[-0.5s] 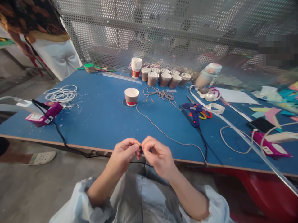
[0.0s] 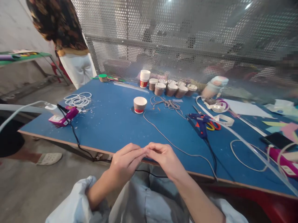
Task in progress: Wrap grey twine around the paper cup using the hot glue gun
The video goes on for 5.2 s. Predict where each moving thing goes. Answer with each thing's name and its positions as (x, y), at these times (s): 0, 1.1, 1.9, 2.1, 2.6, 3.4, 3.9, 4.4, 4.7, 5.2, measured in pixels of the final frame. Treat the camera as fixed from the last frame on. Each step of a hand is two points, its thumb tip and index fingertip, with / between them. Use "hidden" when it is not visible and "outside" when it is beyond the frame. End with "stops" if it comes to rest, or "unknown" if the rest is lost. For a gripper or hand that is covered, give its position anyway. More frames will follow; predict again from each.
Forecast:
red paper cup partly wrapped in twine: (140, 105) (140, 105) (143, 103) (154, 101) (184, 110) (177, 117) (178, 117) (179, 118) stops
blue hot glue gun: (201, 123) (201, 123) (201, 123) (201, 123) (200, 120) (205, 128) (203, 131) (206, 131) stops
length of grey twine: (176, 147) (176, 147) (176, 147) (183, 148) (193, 150) (188, 151) stops
left hand: (142, 153)/(149, 150) (92, 101)/(93, 95) (141, 110)/(141, 110) (149, 109)/(149, 110) (174, 115)/(175, 113) (172, 124)/(171, 123) (172, 124)/(172, 124) (170, 125)/(171, 125) stops
right hand: (144, 150)/(143, 156) (153, 146)/(149, 153) (212, 166)/(203, 163) (217, 147)/(212, 144) (196, 125)/(193, 124) (195, 133)/(201, 139) (194, 135)/(200, 141) (197, 135)/(203, 142) (198, 134)/(203, 142) (200, 135)/(206, 143)

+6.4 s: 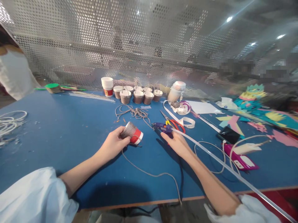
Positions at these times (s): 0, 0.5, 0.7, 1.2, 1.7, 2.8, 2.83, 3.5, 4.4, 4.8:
red paper cup partly wrapped in twine: (133, 134) (135, 137) (135, 138) (136, 141) stops
left hand: (131, 139)/(131, 135) (133, 142)/(135, 137) (135, 144)/(138, 138) (136, 146)/(139, 139) (135, 149)/(138, 143) (133, 145)/(135, 146) (133, 145)/(134, 146) (137, 146)/(138, 144) (138, 150)/(135, 149) (136, 149)/(137, 148)
right hand: (162, 132)/(162, 130) (154, 155)/(154, 155) (141, 145)/(142, 143) (143, 142)/(144, 146) (145, 142)/(145, 147) (145, 142)/(145, 146) (145, 141)/(145, 145) (146, 143)/(145, 144) (146, 143)/(146, 148) (146, 144)/(146, 147)

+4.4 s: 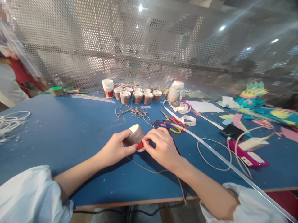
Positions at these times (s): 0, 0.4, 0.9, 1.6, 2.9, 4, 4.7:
red paper cup partly wrapped in twine: (136, 138) (136, 136) (135, 133) (132, 132) (133, 131) (135, 133) (135, 133)
blue hot glue gun: (162, 125) (162, 125) (162, 125) (162, 125) (159, 143) (164, 141) (164, 144)
left hand: (137, 145)/(134, 145) (136, 144)/(137, 143) (137, 141)/(138, 139) (137, 133)/(136, 133) (137, 138)/(136, 136) (134, 142)/(137, 138) (133, 143)/(138, 138)
right hand: (146, 138)/(146, 143) (146, 138)/(146, 142) (143, 141)/(143, 145) (174, 140)/(180, 146) (153, 147)/(158, 151) (159, 145)/(164, 151) (160, 147)/(164, 153)

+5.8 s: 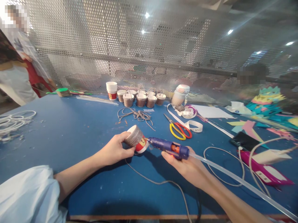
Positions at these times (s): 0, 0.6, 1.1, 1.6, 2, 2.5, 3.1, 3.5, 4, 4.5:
red paper cup partly wrapped in twine: (137, 139) (136, 138) (134, 135) (131, 133) (130, 132) (124, 123) (127, 127) (126, 128) (126, 129) (127, 131)
blue hot glue gun: (169, 148) (166, 152) (170, 130) (171, 132) (177, 139) stops
length of grey twine: (154, 182) (154, 183) (154, 181) (151, 179) (147, 176) (141, 167) (140, 169) (141, 169) (140, 169) (142, 171)
left hand: (133, 149)/(138, 145) (138, 146)/(140, 142) (133, 145)/(137, 138) (132, 139)/(134, 134) (131, 137)/(134, 131) (123, 128)/(126, 124) (126, 132)/(129, 129) (126, 135)/(128, 132) (124, 136)/(128, 134) unknown
right hand: (163, 152)/(172, 161) (160, 157)/(168, 164) (168, 132)/(167, 137) (173, 137)/(173, 135) (155, 146)/(155, 146) (132, 129)/(134, 125) (133, 128)/(133, 129) stops

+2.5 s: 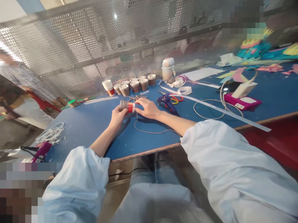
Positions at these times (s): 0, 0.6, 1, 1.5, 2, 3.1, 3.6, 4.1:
red paper cup partly wrapped in twine: (127, 107) (130, 110) (131, 111) (131, 112) (132, 113) (132, 113) (132, 113) (134, 111)
left hand: (128, 111)/(130, 108) (131, 113)/(133, 111) (132, 115)/(133, 113) (131, 116)/(133, 114) unknown
right hand: (135, 110)/(135, 106) (135, 109)/(136, 110) (136, 109)/(136, 111) (136, 110)/(136, 111) (136, 110)/(136, 112) (136, 111)/(136, 113) (136, 111)/(137, 113) (142, 106)/(142, 109)

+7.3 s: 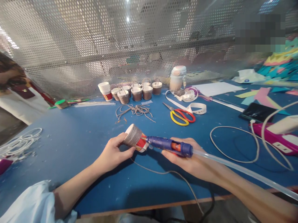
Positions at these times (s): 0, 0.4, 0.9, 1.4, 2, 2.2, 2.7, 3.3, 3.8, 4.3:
blue hot glue gun: (170, 146) (172, 144) (174, 146) (174, 145) (170, 124) stops
left hand: (135, 148)/(139, 144) (135, 147)/(137, 144) (135, 149)/(138, 146) (135, 147)/(137, 143) (134, 143)/(135, 138) (135, 144)/(136, 138) (135, 144)/(136, 142) (135, 147)/(135, 147) (135, 149)/(136, 148) (135, 151)/(134, 153)
right hand: (163, 151)/(175, 157) (164, 151)/(177, 157) (166, 150)/(177, 157) (165, 151)/(176, 158) (170, 128)/(169, 123) (180, 136)/(187, 135) (144, 145)/(144, 144) (143, 140)/(145, 147) (144, 141)/(145, 146) (148, 137)/(149, 142)

